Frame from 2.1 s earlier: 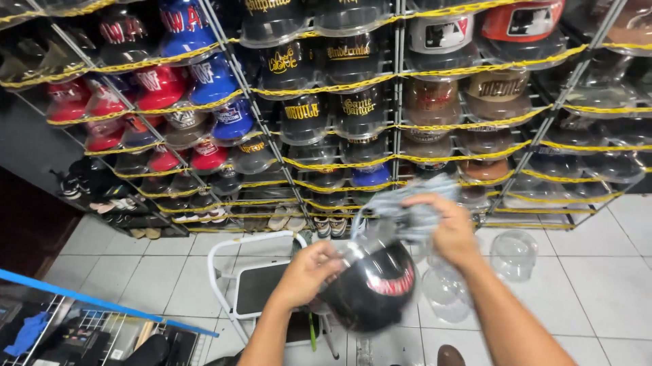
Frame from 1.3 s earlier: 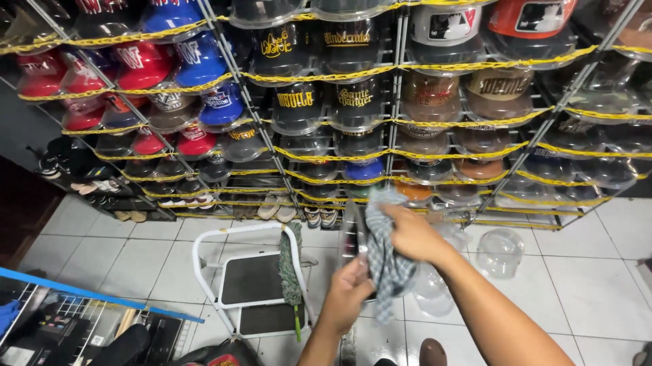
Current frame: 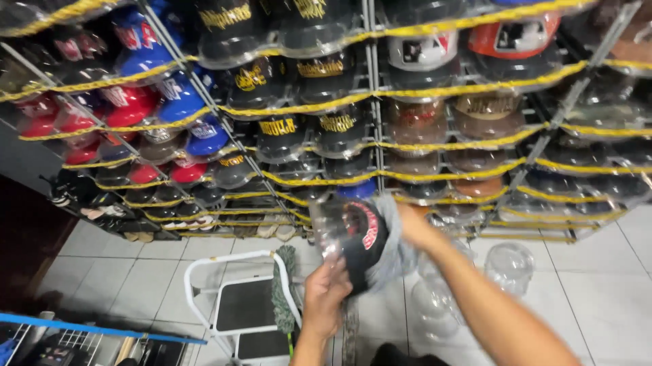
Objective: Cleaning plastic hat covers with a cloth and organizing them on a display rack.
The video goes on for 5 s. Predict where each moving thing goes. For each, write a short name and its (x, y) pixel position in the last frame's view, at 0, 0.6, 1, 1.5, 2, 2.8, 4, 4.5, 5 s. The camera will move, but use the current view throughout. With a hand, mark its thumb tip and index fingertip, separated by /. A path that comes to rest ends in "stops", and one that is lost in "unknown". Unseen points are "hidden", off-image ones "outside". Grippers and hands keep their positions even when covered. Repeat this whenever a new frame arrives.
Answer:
black cap in clear plastic cover: (349, 239) (338, 233) (336, 243) (317, 258) (312, 282) (312, 289) (341, 263) (340, 278) (314, 286)
blue-gray checkered cloth: (391, 247) (379, 251) (384, 299) (383, 293) (368, 319) (366, 326) (403, 269) (392, 239) (382, 327)
left hand: (351, 285)/(340, 250) (336, 280)/(326, 250) (333, 282)/(326, 268) (310, 303)/(290, 261) (306, 334)/(287, 282) (309, 344)/(293, 296) (351, 318)/(341, 309) (344, 329)/(330, 320) (297, 338)/(297, 279)
right hand: (381, 215)/(375, 207) (383, 229)/(384, 201) (383, 234)/(388, 205) (371, 257)/(383, 224) (373, 310)/(370, 254) (352, 318)/(375, 269) (394, 286)/(398, 249) (384, 258)/(375, 231) (395, 323)/(387, 291)

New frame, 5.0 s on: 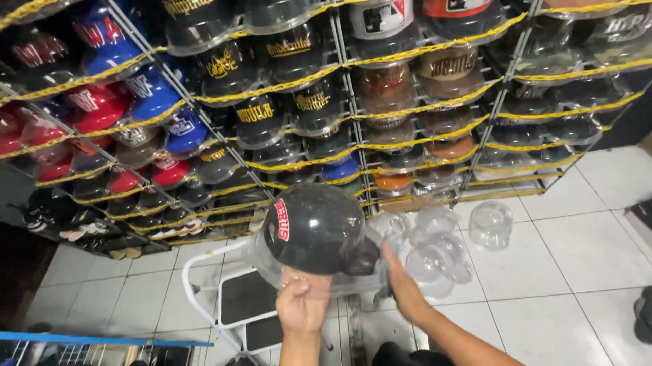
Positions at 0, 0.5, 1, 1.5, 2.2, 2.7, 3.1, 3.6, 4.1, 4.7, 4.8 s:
black cap in clear plastic cover: (316, 236) (329, 222) (324, 222) (319, 218) (339, 234) (338, 241) (325, 232) (342, 189) (345, 189) (303, 192) (301, 189)
blue-gray checkered cloth: (383, 274) (403, 223) (387, 256) (392, 257) (391, 184) (352, 170) (382, 209) (395, 212) (400, 216) (350, 259) (369, 265)
left hand: (307, 283)/(300, 233) (343, 271)/(342, 261) (350, 272)/(348, 267) (291, 263)/(296, 240) (322, 251)/(319, 239) (306, 248)/(309, 234) (279, 238)/(292, 222) (283, 216)/(303, 205) (320, 249)/(310, 220) (305, 269)/(286, 231) (301, 274)/(283, 232)
right hand: (394, 266)/(383, 244) (400, 212)/(395, 211) (398, 224)/(386, 223) (397, 226)/(407, 226) (385, 194)/(375, 176) (345, 169)/(319, 173) (371, 195)/(345, 216) (389, 193)/(382, 192) (396, 197)/(390, 187) (359, 276)/(348, 255) (382, 268)/(382, 245)

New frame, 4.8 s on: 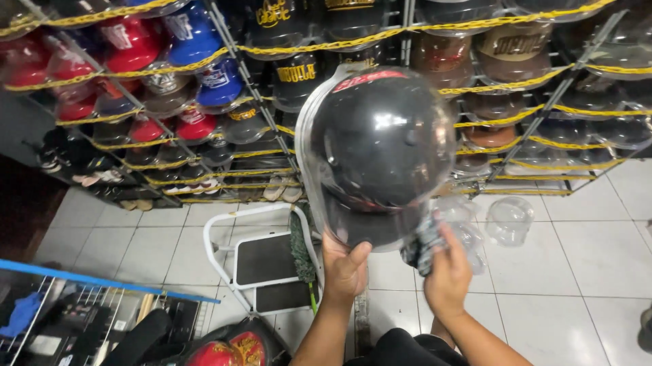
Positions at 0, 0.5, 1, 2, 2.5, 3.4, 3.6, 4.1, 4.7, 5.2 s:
black cap in clear plastic cover: (375, 155) (396, 147) (392, 157) (416, 175) (428, 151) (361, 172) (379, 176) (383, 178) (394, 175) (400, 164)
blue-gray checkered cloth: (423, 244) (439, 255) (448, 263) (510, 153) (498, 146) (483, 193) (446, 184) (441, 203) (468, 172) (479, 172)
left hand: (369, 244)/(344, 198) (380, 242)/(358, 193) (372, 242)/(353, 201) (372, 223)/(385, 206) (372, 197)/(384, 183) (365, 190)/(355, 188) (392, 199)/(381, 199) (412, 205)/(393, 181) (422, 196)/(401, 179) (428, 188)/(405, 171)
right hand: (438, 248)/(439, 225) (472, 239)/(452, 225) (471, 250)/(461, 237) (495, 161)/(481, 152) (486, 144)/(471, 140) (479, 192)/(476, 188) (443, 190)/(449, 196) (431, 207)/(438, 178) (467, 173)/(462, 151) (475, 171)/(467, 153)

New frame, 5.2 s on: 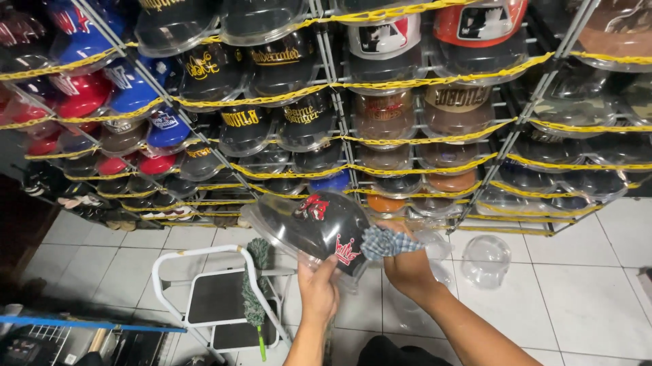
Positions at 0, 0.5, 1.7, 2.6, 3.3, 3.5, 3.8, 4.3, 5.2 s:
black cap in clear plastic cover: (311, 229) (337, 242) (298, 273) (353, 309) (332, 238) (332, 221) (328, 231) (302, 245) (311, 263)
blue-gray checkered cloth: (387, 243) (402, 181) (368, 294) (402, 294) (357, 251) (369, 245) (327, 277) (350, 281) (386, 286)
left hand: (336, 257)/(318, 236) (349, 268)/(336, 251) (258, 297)/(276, 282) (320, 309)/(332, 299) (345, 281)/(347, 251) (343, 271)/(315, 240) (329, 255)/(316, 231) (368, 273)/(321, 236) (254, 248)/(257, 222)
right hand: (384, 241)/(376, 222) (407, 196)/(398, 193) (376, 293)/(356, 282) (371, 297)/(375, 332) (365, 271)/(373, 233) (367, 275)/(365, 245) (341, 301)/(330, 273) (353, 290)/(377, 260) (376, 272)/(390, 260)

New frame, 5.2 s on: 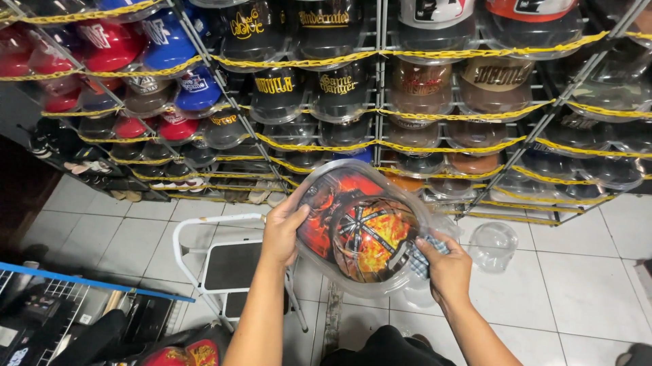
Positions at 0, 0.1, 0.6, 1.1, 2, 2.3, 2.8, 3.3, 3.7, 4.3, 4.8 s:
black cap in clear plastic cover: (359, 227) (360, 225) (389, 236) (397, 203) (396, 226) (391, 220) (396, 228) (331, 250) (342, 258) (333, 257) (352, 229)
blue-gray checkered cloth: (428, 254) (446, 234) (369, 266) (401, 230) (427, 236) (405, 241) (377, 245) (353, 248) (326, 266) (324, 265) (324, 288)
left hand: (309, 207)/(307, 184) (310, 207)/(306, 185) (354, 220)/(354, 202) (384, 256)/(376, 212) (394, 287)/(385, 241) (385, 267)/(386, 213) (361, 243)/(335, 200) (280, 247)/(278, 219) (291, 285)/(281, 254) (284, 299)/(280, 269) (303, 280)/(297, 256)
right hand: (419, 240)/(431, 230) (435, 238)/(452, 222) (386, 246)/(358, 257) (421, 203)/(401, 204) (471, 208)/(413, 189) (455, 219)/(383, 210) (358, 264)/(359, 235) (316, 319)/(340, 279) (324, 260)/(321, 235) (296, 306)/(305, 268) (323, 336)/(316, 306)

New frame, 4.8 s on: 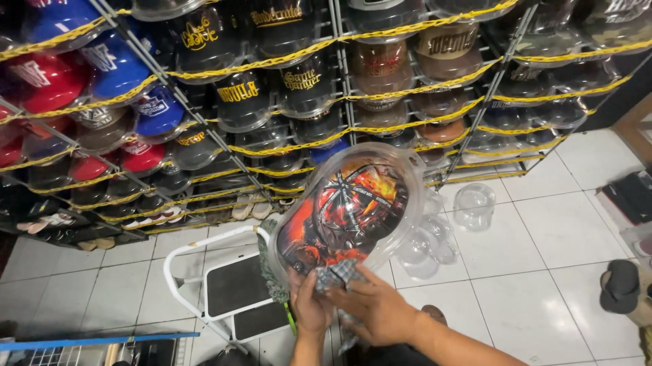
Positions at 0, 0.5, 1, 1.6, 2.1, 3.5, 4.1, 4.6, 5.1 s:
black cap in clear plastic cover: (348, 213) (370, 183) (402, 154) (417, 138) (365, 178) (264, 189) (279, 199) (310, 214) (354, 232)
blue-gray checkered cloth: (336, 276) (422, 204) (427, 215) (474, 173) (440, 227) (383, 227) (343, 300) (395, 267) (428, 246)
left hand: (312, 274)/(301, 253) (349, 238)/(323, 217) (388, 204)/(358, 188) (440, 217)/(399, 183) (337, 203)/(347, 186) (229, 232)/(258, 213) (238, 248)/(266, 235) (273, 261)/(302, 238) (303, 257)/(323, 242)
right hand: (346, 322)/(332, 294) (440, 230)/(417, 210) (431, 201)/(417, 186) (456, 164)/(447, 144) (430, 195)/(423, 198) (397, 221)/(386, 219) (345, 265)/(340, 264) (394, 235)/(387, 234) (417, 208)/(402, 212)

